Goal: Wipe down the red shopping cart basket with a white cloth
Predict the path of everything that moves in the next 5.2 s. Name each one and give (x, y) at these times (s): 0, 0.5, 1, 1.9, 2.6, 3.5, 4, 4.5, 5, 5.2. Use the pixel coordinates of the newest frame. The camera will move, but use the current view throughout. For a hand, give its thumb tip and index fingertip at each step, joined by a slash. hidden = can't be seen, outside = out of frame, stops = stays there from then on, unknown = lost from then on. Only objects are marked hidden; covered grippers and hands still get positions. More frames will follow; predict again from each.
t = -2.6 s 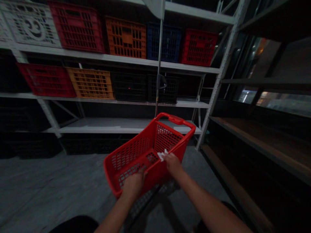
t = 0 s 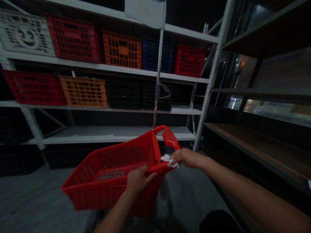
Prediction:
red shopping cart: (127, 173) (128, 173) (129, 171) (128, 172) (129, 172) (134, 169) (134, 165) stops
white cloth: (170, 161) (168, 147) (172, 146) (172, 161) (174, 162) (175, 146) (167, 154) (161, 153) (161, 148) (160, 146)
left hand: (155, 173)/(147, 171) (154, 174)/(146, 171) (155, 174)/(147, 172) (160, 168)/(151, 167) (160, 170)/(152, 167) (145, 175)/(142, 171) (177, 170)/(169, 164) (170, 170)/(163, 167) (167, 170)/(160, 168) (165, 171)/(158, 168)
right hand: (176, 162)/(170, 168) (172, 148)/(171, 151) (176, 147)/(173, 152) (172, 168)/(169, 162) (173, 170)/(169, 166) (179, 143)/(177, 142) (171, 153)/(169, 153) (166, 147)/(159, 150) unknown

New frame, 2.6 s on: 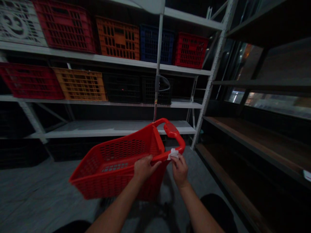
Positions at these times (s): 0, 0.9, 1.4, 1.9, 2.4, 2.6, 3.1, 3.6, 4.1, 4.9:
red shopping cart: (129, 164) (134, 161) (134, 157) (134, 158) (133, 158) (133, 157) (136, 153) (136, 154) (138, 151) (139, 152)
white cloth: (173, 154) (175, 139) (167, 146) (160, 145) (160, 141) (160, 139) (162, 145) (163, 151) (167, 144) (167, 134)
left hand: (160, 161)/(152, 159) (145, 167)/(142, 163) (177, 161)/(169, 156) (170, 161)/(163, 159) (166, 162)/(160, 160) (164, 162)/(158, 160) (161, 159)/(155, 158) (158, 159)/(153, 156) (155, 160)/(151, 156) (142, 159)/(139, 157)
right hand: (173, 161)/(168, 158) (179, 136)/(177, 135) (171, 145)/(169, 146) (165, 140)/(158, 143) unknown

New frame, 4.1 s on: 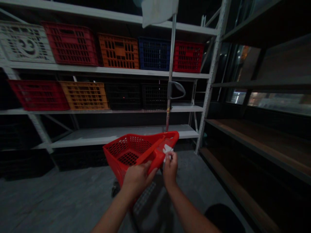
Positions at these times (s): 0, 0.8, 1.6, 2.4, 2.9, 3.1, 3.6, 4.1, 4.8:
white cloth: (168, 150) (168, 140) (158, 145) (173, 141) (157, 151) (172, 145) (167, 151) (168, 151) (171, 161)
left hand: (155, 168)/(152, 163) (142, 168)/(140, 165) (139, 160)/(127, 164) (136, 161)/(124, 163) (133, 161)/(123, 162) (132, 161)/(122, 162) (127, 164)/(118, 160) (127, 164)/(119, 160) (163, 164)/(160, 159)
right hand: (170, 154)/(168, 154) (170, 141)/(168, 141) (158, 147)/(156, 149) (173, 144)/(170, 142) (161, 159)/(155, 150) (174, 153)/(169, 145) (171, 151)/(164, 154) (170, 148)/(166, 150) (173, 166)/(172, 164)

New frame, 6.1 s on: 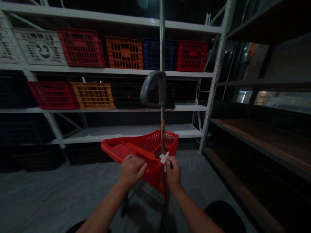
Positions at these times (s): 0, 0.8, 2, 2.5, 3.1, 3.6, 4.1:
red shopping cart: (147, 155) (152, 157) (148, 169) (147, 167) (146, 168) (149, 171) (151, 169)
white cloth: (164, 159) (155, 158) (126, 156) (128, 155) (130, 139) (129, 146) (131, 166)
left hand: (146, 164)/(145, 166) (151, 165)/(145, 164) (119, 171)/(114, 172) (119, 172)/(114, 173) (119, 172)/(114, 174) (120, 171)/(115, 172) (122, 168)/(119, 167)
right hand: (168, 161)/(165, 161) (158, 160)/(153, 157) (127, 159)/(126, 162) (128, 157)/(127, 159) (128, 140)/(129, 138) (130, 150)/(128, 151) (135, 165)/(131, 164)

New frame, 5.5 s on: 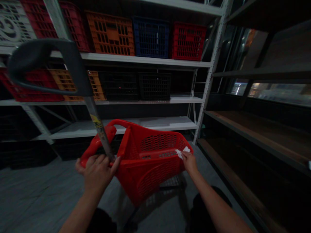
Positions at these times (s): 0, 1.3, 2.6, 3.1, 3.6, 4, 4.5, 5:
white cloth: (182, 152) (179, 152) hidden hidden (148, 200) (142, 190) (147, 210) (150, 196)
right hand: (185, 154)/(181, 152) (181, 154)/(177, 153) (155, 159)/(156, 159) (150, 128)/(151, 130) (149, 133)/(150, 135) (143, 196)/(144, 173) (154, 214)/(149, 193) (151, 184)/(148, 185)

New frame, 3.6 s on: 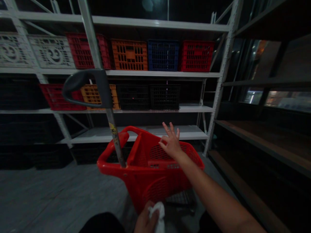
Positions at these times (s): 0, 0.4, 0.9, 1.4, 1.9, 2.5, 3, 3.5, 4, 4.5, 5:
white cloth: (158, 216) (153, 203) (157, 227) (161, 211) (157, 215) (158, 203) (157, 174) (142, 172) (146, 170) (159, 170) (179, 171)
left hand: (158, 206)/(157, 209) (154, 200)/(151, 195) (151, 203)/(148, 187) (151, 206)/(154, 205) (153, 210)/(153, 208) (138, 206)/(142, 201) (127, 162)/(122, 166) (126, 161)/(122, 163) (125, 157)/(120, 160) (125, 155)/(120, 158) (124, 154)/(120, 157)
right hand: (160, 143)/(161, 144) (154, 210)/(154, 185) outside/(160, 208) (161, 197)/(158, 198) (160, 216)/(158, 198) (161, 195)/(158, 190) (164, 178)/(153, 169) (148, 177)/(140, 165) (150, 175)/(144, 164) (163, 175)/(156, 164) (181, 177)/(174, 165)

